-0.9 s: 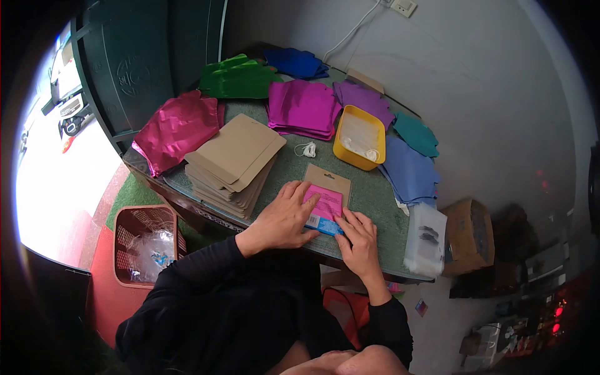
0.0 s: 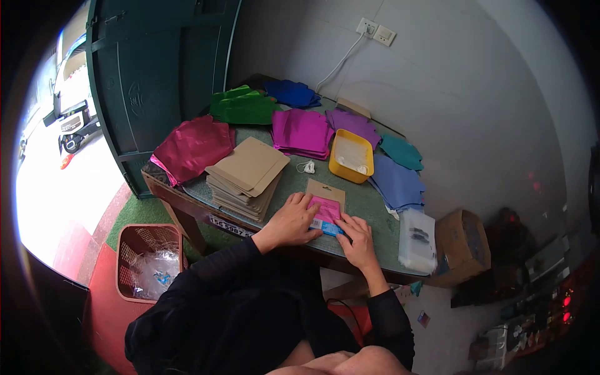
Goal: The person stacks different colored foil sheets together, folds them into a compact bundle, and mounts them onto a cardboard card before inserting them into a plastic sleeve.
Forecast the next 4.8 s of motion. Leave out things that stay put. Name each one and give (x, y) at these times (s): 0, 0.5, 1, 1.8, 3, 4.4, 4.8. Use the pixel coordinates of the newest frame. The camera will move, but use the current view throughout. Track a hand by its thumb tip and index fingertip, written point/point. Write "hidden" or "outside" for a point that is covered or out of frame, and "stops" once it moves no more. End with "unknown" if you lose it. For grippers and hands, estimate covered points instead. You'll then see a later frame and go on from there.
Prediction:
plastic sleeve with cardboard card and pink foil: (324, 208) (324, 209) (326, 208) (332, 206) (342, 201) (332, 214) (329, 236)
left hand: (319, 231)/(319, 204) (319, 232)/(319, 204) (320, 231)/(320, 202) (320, 234)/(325, 219) (337, 224)/(337, 219) (333, 240)/(339, 190) (331, 221)/(323, 211)

